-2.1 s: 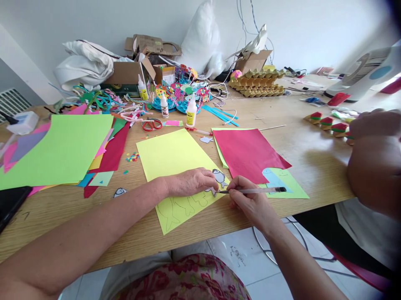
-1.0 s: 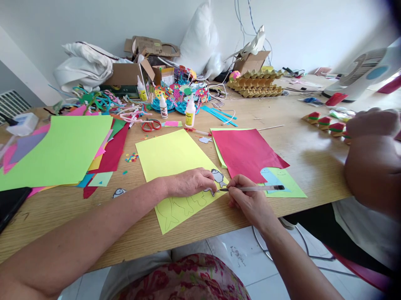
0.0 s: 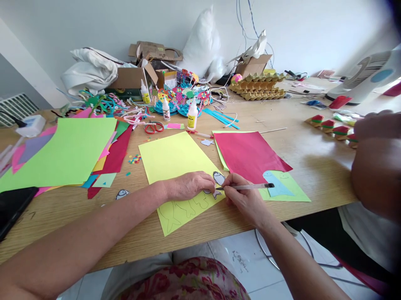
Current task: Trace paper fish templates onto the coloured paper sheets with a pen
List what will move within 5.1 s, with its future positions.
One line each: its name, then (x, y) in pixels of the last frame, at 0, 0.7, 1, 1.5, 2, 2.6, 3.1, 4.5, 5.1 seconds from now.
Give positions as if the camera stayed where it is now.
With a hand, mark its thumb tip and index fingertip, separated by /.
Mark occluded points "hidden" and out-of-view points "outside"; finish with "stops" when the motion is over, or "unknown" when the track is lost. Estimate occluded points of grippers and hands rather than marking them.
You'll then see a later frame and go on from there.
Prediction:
clear pen with black cap: (245, 187) (246, 186) (245, 185) (243, 182) (233, 175) (228, 172) (227, 171) (261, 209) (267, 212)
pale paper fish template: (214, 192) (215, 193) (215, 192) (215, 192) (213, 187) (210, 185) (210, 185) (211, 191) (211, 192)
left hand: (210, 188)/(216, 199) (208, 187)/(215, 198) (206, 188)/(217, 198) (205, 192)/(218, 198) (208, 196)/(218, 197) (207, 197)/(220, 195) (206, 198)/(219, 195) (210, 195)/(210, 187) (210, 197)/(209, 185)
right hand: (225, 188)/(224, 190) (226, 186)/(226, 188) (226, 185)/(226, 187) (224, 183)/(224, 184) (217, 177)/(216, 179) (211, 176)/(212, 176) (210, 175)/(212, 176) (238, 193)/(238, 196) (237, 193)/(237, 195)

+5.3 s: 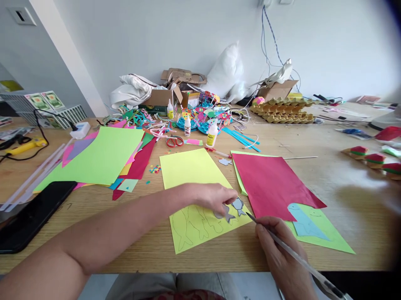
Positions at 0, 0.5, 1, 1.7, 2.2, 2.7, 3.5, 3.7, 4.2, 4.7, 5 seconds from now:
clear pen with black cap: (296, 256) (285, 247) (276, 240) (259, 238) (231, 243) (203, 249) (224, 259) (260, 252) (244, 223) (247, 226) (248, 229)
pale paper fish template: (226, 212) (227, 160) (223, 161) stops
dark-outlined grey paper fish template: (238, 204) (238, 204) (238, 204) (238, 204) (238, 204) (238, 204) (238, 204) (238, 204) (227, 208) stops
left hand: (225, 214)/(228, 206) (231, 149)/(230, 156) (227, 179)/(230, 184) (168, 192)/(179, 182) (168, 155)/(167, 152) (170, 153)/(168, 152) (166, 179)/(168, 171) (160, 178)/(164, 172) (196, 209)/(207, 201) (202, 209)/(214, 199) (201, 209)/(214, 199)

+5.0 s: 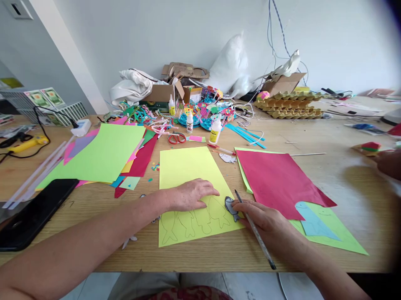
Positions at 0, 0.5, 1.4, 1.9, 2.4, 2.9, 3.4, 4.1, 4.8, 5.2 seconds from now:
clear pen with black cap: (254, 228) (253, 229) (251, 227) (249, 225) (249, 225) (326, 226) (280, 217) (265, 205) (263, 206) (262, 208)
left hand: (205, 207)/(218, 197) (205, 206)/(220, 198) (205, 204)/(222, 199) (205, 204)/(224, 197) (219, 195)/(229, 209) (219, 198)/(230, 211) (219, 193)/(228, 207) stops
right hand: (242, 216)/(230, 208) (245, 216)/(230, 209) (244, 213)/(229, 208) (243, 212)/(228, 207) (243, 212)/(227, 206) (280, 196)/(271, 197) (247, 207)/(244, 211) (239, 210)/(237, 211) stops

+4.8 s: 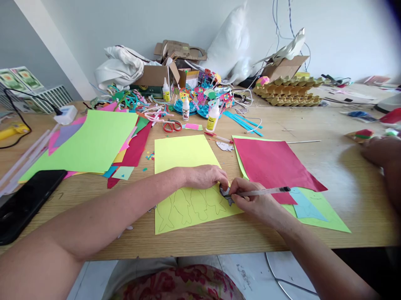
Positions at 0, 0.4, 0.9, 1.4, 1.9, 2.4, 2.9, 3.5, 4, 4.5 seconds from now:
clear pen with black cap: (259, 193) (259, 194) (256, 194) (256, 193) (254, 193) (274, 212) (263, 206) (261, 201) (257, 185) (257, 185)
left hand: (217, 181)/(225, 195) (217, 181)/(224, 194) (216, 180)/(224, 194) (214, 180)/(223, 194) (215, 179)/(222, 189) (216, 179)/(229, 185) (207, 174)/(222, 182) (229, 215)/(224, 205) (224, 215)/(224, 206) (221, 212)/(225, 206)
right hand: (234, 196)/(231, 198) (234, 195)/(230, 198) (230, 192)/(228, 196) (229, 191)/(229, 194) (228, 188)/(227, 191) (243, 191)/(243, 190) (239, 188)/(238, 189) (237, 188)/(235, 188) (230, 188)/(230, 186) (229, 188)/(230, 188)

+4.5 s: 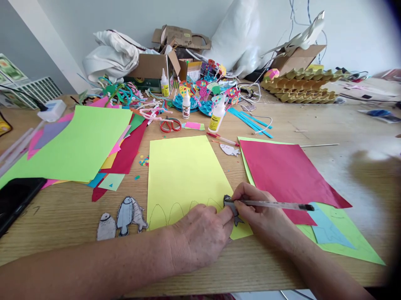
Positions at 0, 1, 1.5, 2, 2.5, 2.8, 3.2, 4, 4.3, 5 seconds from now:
right hand: (235, 203)/(236, 204) (235, 201)/(235, 202) (235, 198)/(236, 200) (235, 198)/(236, 200) (237, 197)/(237, 199) (235, 198)/(237, 199) (238, 199)/(237, 200) (237, 197)/(239, 199) (237, 197)/(239, 200) (247, 204)/(249, 207)

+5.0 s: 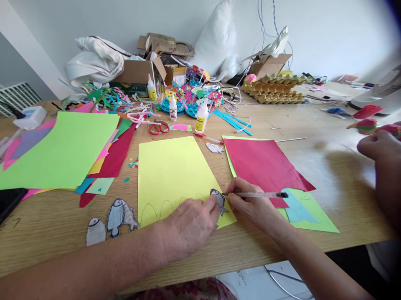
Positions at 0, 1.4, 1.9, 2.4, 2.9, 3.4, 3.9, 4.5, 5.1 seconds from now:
clear pen with black cap: (255, 194) (259, 203) (261, 210) (259, 214) (264, 211) (262, 210) (260, 212) (261, 220) (260, 226)
right hand: (230, 195)/(232, 197) (235, 201)/(235, 203) (235, 205)/(235, 207) (234, 206)/(232, 208) (235, 203)/(235, 206) (235, 204)/(236, 207) (235, 205)/(233, 208) (235, 210)/(234, 213) (232, 212)/(232, 217)

